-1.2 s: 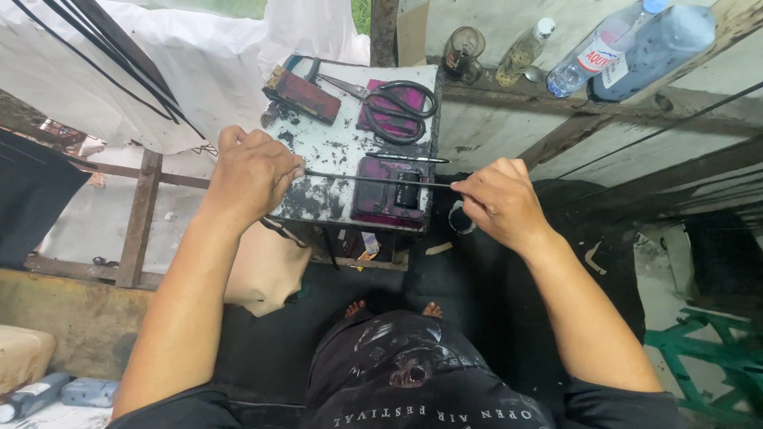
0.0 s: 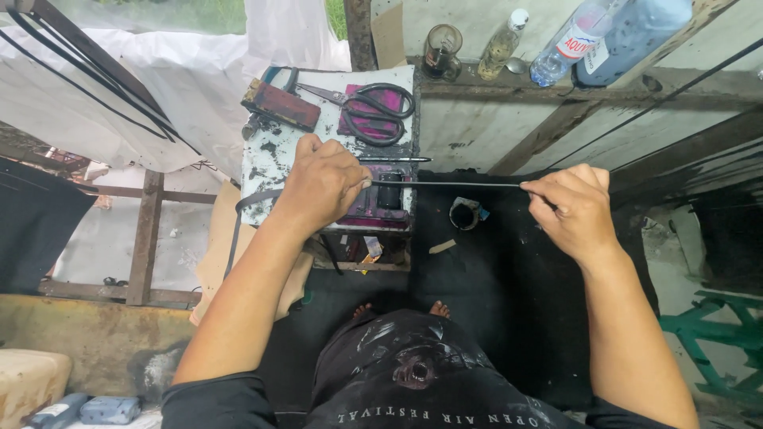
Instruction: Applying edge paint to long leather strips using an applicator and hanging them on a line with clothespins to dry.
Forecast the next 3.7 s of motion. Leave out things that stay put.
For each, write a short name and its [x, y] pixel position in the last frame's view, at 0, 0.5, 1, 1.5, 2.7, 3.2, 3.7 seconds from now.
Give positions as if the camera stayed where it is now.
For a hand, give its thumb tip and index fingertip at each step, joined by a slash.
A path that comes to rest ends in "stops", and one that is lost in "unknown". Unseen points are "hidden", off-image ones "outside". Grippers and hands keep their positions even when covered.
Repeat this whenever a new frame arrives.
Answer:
long black leather strip: [439, 184] [457, 184] [408, 197] [333, 184] [376, 187] [427, 188] [446, 199]
left hand: [365, 178]/[363, 180] [393, 184]/[393, 181] [392, 194]/[394, 191] [279, 190]/[283, 180] [328, 179]/[325, 184] [372, 182]/[371, 184] [398, 193]/[399, 194]
right hand: [533, 190]/[527, 190] [542, 192]/[535, 186] [432, 193]/[424, 193] [418, 184]/[404, 182] [451, 199]/[444, 197] [498, 197]/[490, 194] [517, 203]/[507, 200]

